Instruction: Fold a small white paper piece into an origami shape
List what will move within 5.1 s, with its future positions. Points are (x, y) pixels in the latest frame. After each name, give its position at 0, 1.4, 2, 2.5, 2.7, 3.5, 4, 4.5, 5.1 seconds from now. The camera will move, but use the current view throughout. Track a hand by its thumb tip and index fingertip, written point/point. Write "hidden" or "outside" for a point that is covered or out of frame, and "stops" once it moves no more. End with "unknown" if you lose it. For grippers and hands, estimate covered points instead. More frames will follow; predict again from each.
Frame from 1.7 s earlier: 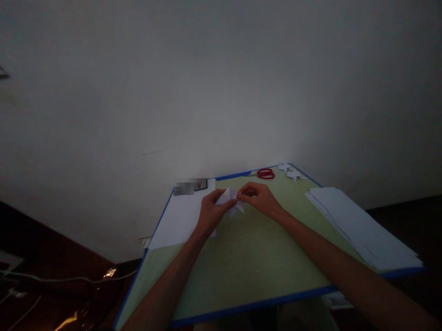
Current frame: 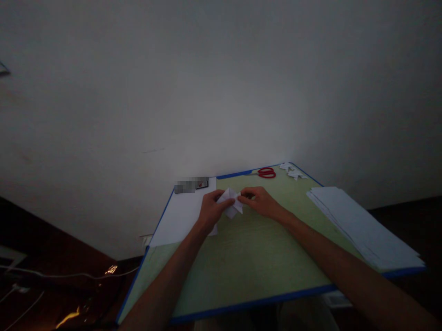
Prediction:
white folded origami paper: (231, 202) (231, 195) (230, 191) (233, 199) (233, 199) (233, 202) (233, 204) (237, 207) (237, 207)
left hand: (235, 200)/(232, 197) (234, 195)/(226, 187) (233, 194)/(223, 184) (236, 200)/(231, 187) (237, 200)/(232, 188) (236, 200)/(233, 190) (238, 200)/(230, 190) (238, 200)/(235, 193) (239, 199)/(234, 191)
right hand: (238, 198)/(242, 203) (238, 194)/(240, 196) (237, 198)/(242, 201) (239, 191)/(238, 185) (239, 192)/(240, 189) (239, 194)/(240, 195) (239, 195)/(236, 193) stops

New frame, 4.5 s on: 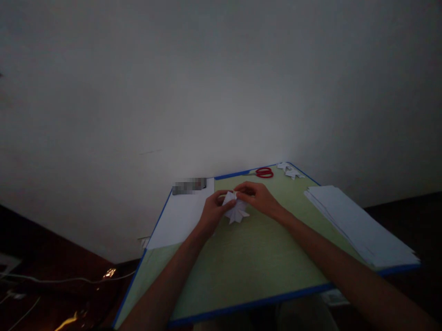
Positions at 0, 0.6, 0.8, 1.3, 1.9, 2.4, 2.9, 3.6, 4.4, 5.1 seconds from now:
white folded origami paper: (235, 208) (236, 208) (236, 208) (236, 207) (236, 208) (236, 208) (235, 207) (235, 207) (233, 200) (229, 196)
left hand: (237, 201)/(233, 194) (237, 201)/(232, 192) (238, 201)/(233, 194) (237, 201)/(234, 194) (237, 204)/(234, 194) (237, 203)/(234, 193) (237, 202)/(233, 194) (238, 202)/(230, 190) (233, 196)/(231, 191) (232, 195)/(223, 188)
right hand: (237, 195)/(234, 192) (237, 195)/(235, 191) (237, 195)/(236, 191) (237, 194)/(236, 191) (237, 195)/(236, 192) (238, 196)/(235, 193) (237, 197)/(234, 194) (236, 197)/(234, 201) (237, 190)/(238, 192) (236, 195)/(239, 197)

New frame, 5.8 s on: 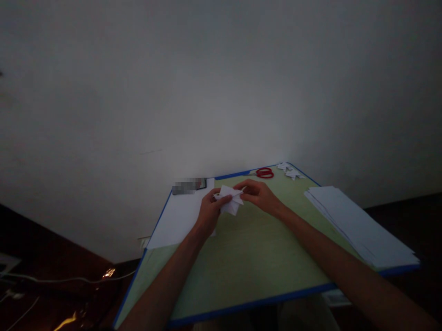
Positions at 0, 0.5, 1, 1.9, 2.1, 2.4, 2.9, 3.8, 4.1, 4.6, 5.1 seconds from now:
right hand: (239, 197)/(235, 190) (238, 200)/(234, 197) (237, 198)/(236, 198) (237, 194)/(237, 194) (237, 193)/(238, 193) (237, 193)/(238, 193) (236, 194)/(237, 193) (236, 199)/(239, 202) (238, 196)/(242, 203) (237, 193)/(238, 198) (237, 190)/(241, 198)

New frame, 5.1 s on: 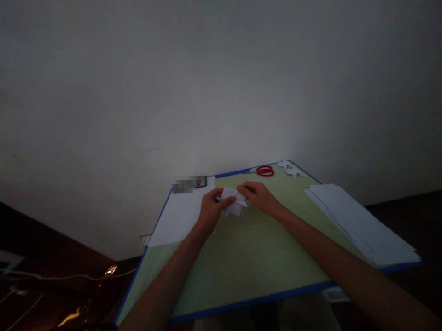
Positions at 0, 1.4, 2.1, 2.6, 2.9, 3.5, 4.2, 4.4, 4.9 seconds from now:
white folded origami paper: (233, 200) (236, 192) (237, 191) (237, 193) (237, 192) (235, 191) (234, 194) stops
right hand: (237, 188)/(242, 197) (235, 198)/(234, 193) (235, 192)/(235, 190) (236, 191)/(237, 191) (237, 190)/(238, 191) (237, 192)/(237, 191) (235, 195)/(235, 194) (235, 198)/(236, 197) (236, 197)/(240, 198)

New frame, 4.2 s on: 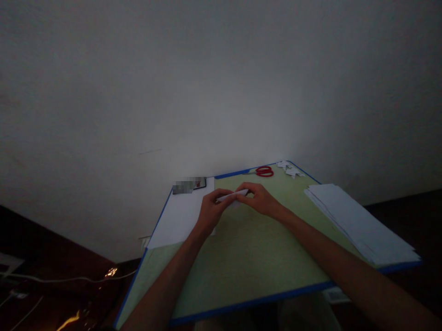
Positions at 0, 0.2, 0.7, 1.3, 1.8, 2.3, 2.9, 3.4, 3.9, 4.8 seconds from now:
right hand: (235, 196)/(235, 195) (234, 199)/(236, 198) (236, 198)/(240, 199) (235, 191)/(236, 191) (233, 193)/(235, 192) (235, 191)/(236, 191) (235, 194)/(235, 195) (236, 191)/(235, 190) (237, 190)/(236, 183) (233, 196)/(236, 197)

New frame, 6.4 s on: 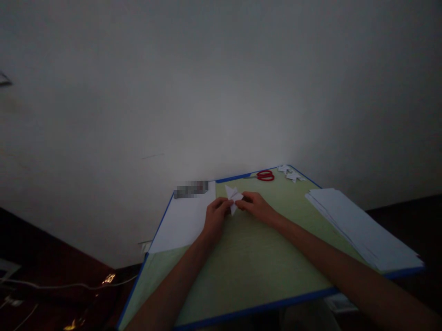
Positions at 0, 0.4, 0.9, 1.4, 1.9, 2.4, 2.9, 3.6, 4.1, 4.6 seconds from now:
white folded origami paper: (233, 198) (232, 197) (231, 195) (230, 195) (231, 197) (236, 200) (236, 204) (234, 208) (238, 199) (238, 199)
left hand: (233, 201)/(232, 205) (232, 199)/(230, 205) (232, 199)/(231, 203) (233, 200)/(232, 206) (235, 201)/(232, 208) (239, 203)/(236, 210) (235, 200)/(234, 208) (236, 200)/(234, 207) (235, 198)/(235, 201) (237, 199)/(237, 195)
right hand: (236, 203)/(241, 207) (233, 200)/(238, 206) (233, 200)/(237, 206) (233, 201)/(237, 207) (234, 201)/(238, 206) (237, 194)/(241, 199) (238, 195)/(239, 200) (236, 198)/(236, 201) (240, 192)/(241, 195) (236, 195)/(237, 193)

